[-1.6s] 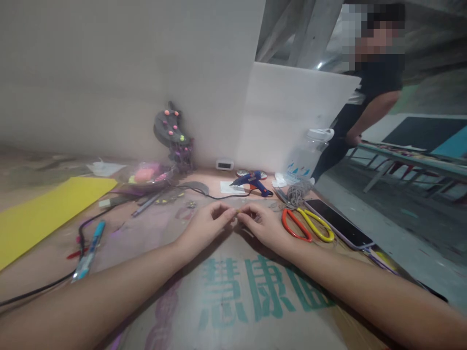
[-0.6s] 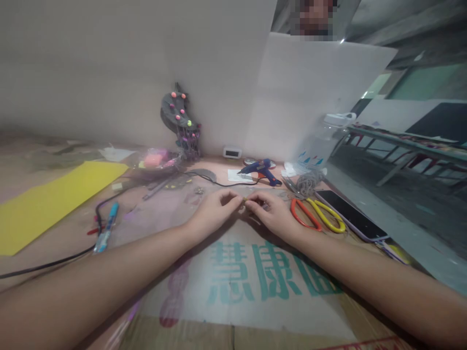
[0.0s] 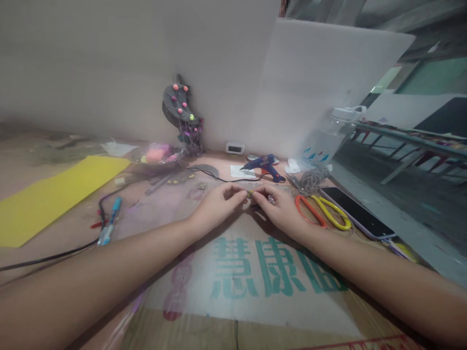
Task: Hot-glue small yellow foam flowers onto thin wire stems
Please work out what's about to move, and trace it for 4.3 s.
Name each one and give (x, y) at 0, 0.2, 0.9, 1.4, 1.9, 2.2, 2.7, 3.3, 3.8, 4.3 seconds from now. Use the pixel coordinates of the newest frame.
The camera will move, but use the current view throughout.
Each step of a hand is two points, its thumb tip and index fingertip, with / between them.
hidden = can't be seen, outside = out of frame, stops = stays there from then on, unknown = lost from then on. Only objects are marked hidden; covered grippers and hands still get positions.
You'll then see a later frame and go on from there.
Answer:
blue hot glue gun: (263, 163) (263, 163) (263, 163) (263, 163) (263, 163) (263, 163) (268, 163) (289, 188) (283, 199) (282, 199)
left hand: (247, 192)/(248, 194) (247, 196)/(245, 200) (248, 200)/(250, 201) (247, 197)/(247, 202) (246, 196)/(247, 199) (246, 198)/(248, 198) (245, 196)/(244, 200) (240, 192)/(238, 195) stops
right hand: (254, 194)/(252, 201) (255, 193)/(252, 201) (253, 194)/(253, 199) (252, 195)/(252, 202) (276, 167)/(282, 171) (272, 175)/(275, 161) (267, 173)/(269, 169) (278, 197)/(278, 197) (271, 206)/(273, 207) (272, 206)/(274, 205)

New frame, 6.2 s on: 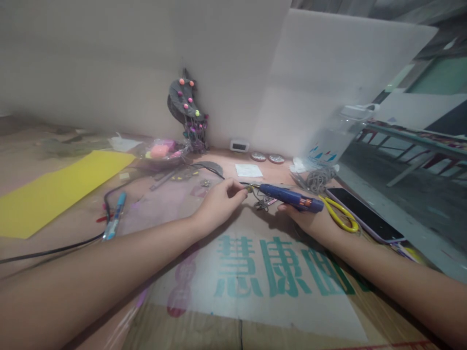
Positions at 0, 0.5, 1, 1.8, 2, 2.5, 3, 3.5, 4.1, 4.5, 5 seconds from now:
blue hot glue gun: (291, 197) (290, 197) (290, 197) (297, 187) (307, 170) (268, 162) stops
right hand: (279, 203)/(282, 205) (279, 203)/(281, 203) (277, 203)/(280, 202) (285, 192)/(286, 198) (291, 175)/(287, 180) (264, 169)/(269, 168) (264, 186)/(267, 181) (260, 196)/(262, 196) (259, 197)/(261, 194) (260, 196)/(259, 206) (259, 197)/(257, 199)

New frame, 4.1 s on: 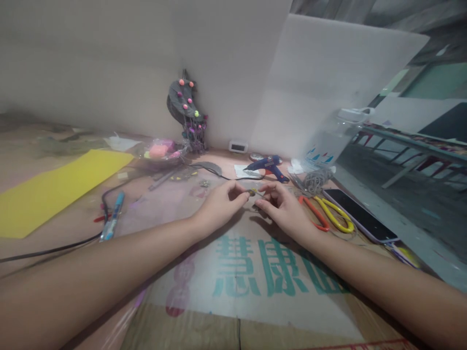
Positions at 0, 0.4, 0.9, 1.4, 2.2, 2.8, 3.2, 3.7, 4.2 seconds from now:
small yellow foam flower on thin grey stem: (252, 193) (253, 193) (254, 196) (255, 195) (251, 196) (256, 200) stops
left hand: (249, 195)/(246, 198) (250, 195)/(247, 199) (251, 198)/(247, 201) (253, 195)/(251, 199) (249, 194)/(248, 202) (254, 200)/(255, 206) (254, 202)/(262, 203) (256, 203)/(261, 208) (251, 199)/(260, 205)
right hand: (257, 198)/(260, 195) (259, 197)/(258, 206) (257, 198)/(256, 200) (256, 198)/(256, 202) (260, 197)/(260, 199) (260, 194)/(262, 199) (260, 193)/(262, 199) (257, 196)/(259, 202) (258, 197)/(261, 196)

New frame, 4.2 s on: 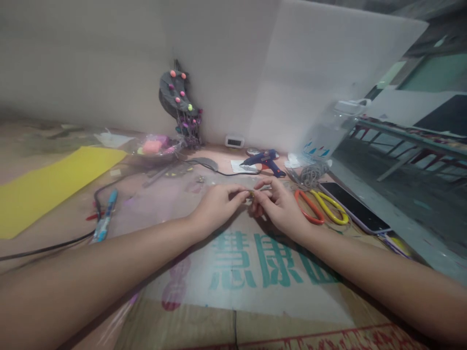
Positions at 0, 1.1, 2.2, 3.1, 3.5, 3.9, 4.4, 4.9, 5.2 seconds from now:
right hand: (254, 191)/(257, 191) (321, 173)/(309, 167) (252, 194)/(250, 182) (258, 188)/(253, 183) (258, 190)/(256, 186) (254, 193)/(251, 188) (254, 194)/(248, 189) (252, 193)/(255, 195) (252, 193)/(255, 195)

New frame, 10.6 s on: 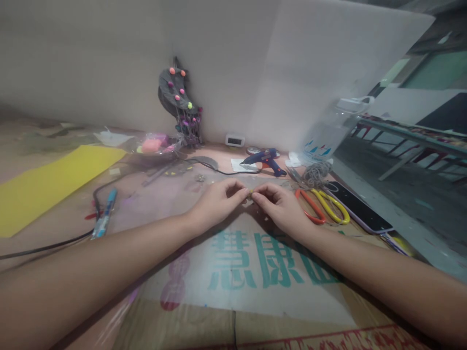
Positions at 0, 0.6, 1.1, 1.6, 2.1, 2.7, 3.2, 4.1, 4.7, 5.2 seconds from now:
blue hot glue gun: (263, 157) (263, 157) (263, 157) (263, 157) (263, 157) (269, 151) (290, 179) (281, 193) stops
small yellow foam flower on thin grey stem: (250, 193) (250, 191) (251, 193) (252, 194) (250, 190) (248, 187) stops
left hand: (248, 190)/(248, 198) (246, 184)/(248, 191) (249, 192)/(248, 198) (249, 193)/(248, 196) (246, 190)/(246, 191) (245, 188)/(244, 191) stops
right hand: (251, 194)/(251, 199) (254, 190)/(255, 196) (253, 192)/(253, 198) (272, 175)/(270, 176) (278, 170)/(277, 158) (263, 163)/(265, 163) (282, 187)/(282, 188) (274, 201)/(275, 198) stops

